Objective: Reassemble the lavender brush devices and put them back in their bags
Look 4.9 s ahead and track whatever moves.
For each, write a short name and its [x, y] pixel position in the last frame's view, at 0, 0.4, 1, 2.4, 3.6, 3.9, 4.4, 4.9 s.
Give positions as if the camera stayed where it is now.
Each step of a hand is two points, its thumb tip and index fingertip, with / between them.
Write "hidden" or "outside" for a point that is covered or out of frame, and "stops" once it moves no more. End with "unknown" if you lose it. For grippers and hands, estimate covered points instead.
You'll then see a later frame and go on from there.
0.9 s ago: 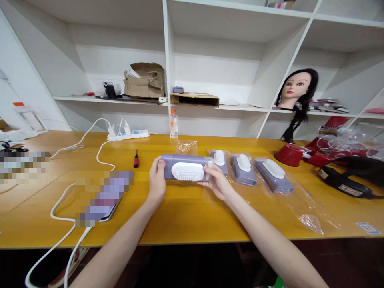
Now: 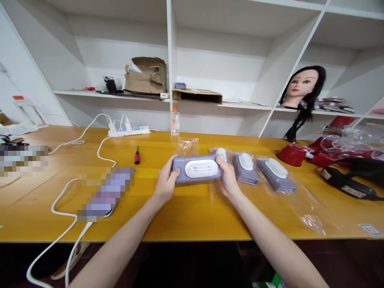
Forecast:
lavender brush device with white oval: [197, 169] [200, 170] [200, 172] [202, 182] [205, 178] [204, 171] [209, 179] [206, 175]
left hand: [177, 168]/[179, 157] [179, 172]/[182, 161] [180, 175]/[182, 163] [191, 201]/[197, 185] [200, 205]/[201, 192] [202, 196]/[203, 185] [208, 207]/[207, 197] [199, 203]/[200, 194]
right hand: [217, 157]/[214, 163] [218, 156]/[219, 164] [218, 157]/[220, 165] [213, 159]/[216, 162] [222, 154]/[218, 156] [225, 152]/[211, 153] [232, 152]/[205, 153] [226, 149]/[212, 145]

